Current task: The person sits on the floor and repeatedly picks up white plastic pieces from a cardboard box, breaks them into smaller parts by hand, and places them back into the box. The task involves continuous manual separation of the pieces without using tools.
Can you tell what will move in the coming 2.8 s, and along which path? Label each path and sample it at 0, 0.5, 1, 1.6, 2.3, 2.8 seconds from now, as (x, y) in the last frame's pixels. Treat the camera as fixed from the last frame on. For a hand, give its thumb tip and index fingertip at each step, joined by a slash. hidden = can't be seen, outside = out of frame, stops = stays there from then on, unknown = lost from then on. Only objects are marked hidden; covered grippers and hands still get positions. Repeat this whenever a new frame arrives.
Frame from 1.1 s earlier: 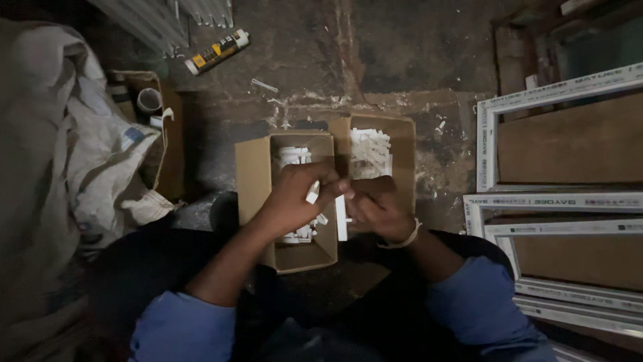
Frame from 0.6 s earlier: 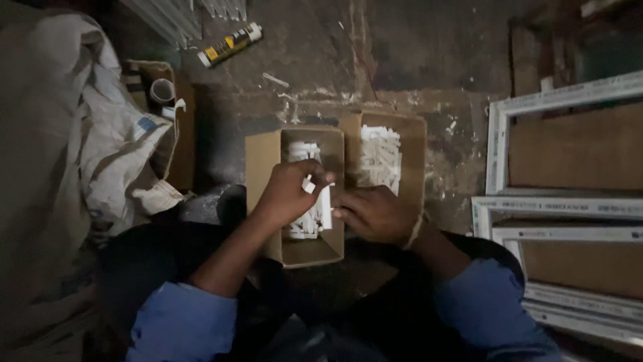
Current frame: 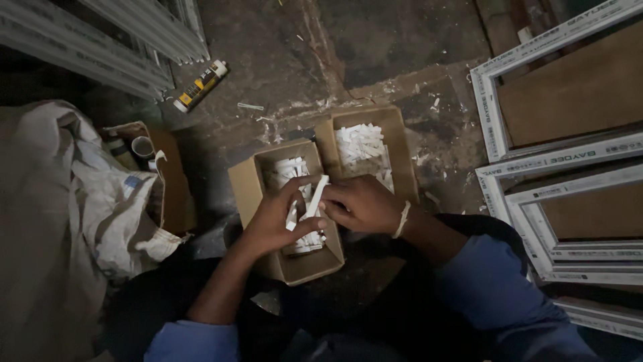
long white plastic strip: (316, 197) (326, 198) (329, 198) (331, 207) (339, 178) (333, 181)
white plastic piece: (292, 214) (305, 216) (306, 214) (303, 226) (289, 210) (292, 213)
left hand: (325, 227)/(315, 175) (336, 236)/(323, 168) (343, 235)/(326, 161) (333, 253)/(328, 177) (325, 203)/(313, 199) (316, 197)/(309, 194)
right hand: (324, 207)/(316, 199) (333, 215)/(317, 208) (342, 212)/(331, 204) (332, 215)/(323, 180) (341, 192)/(335, 170) (345, 194)/(339, 178)

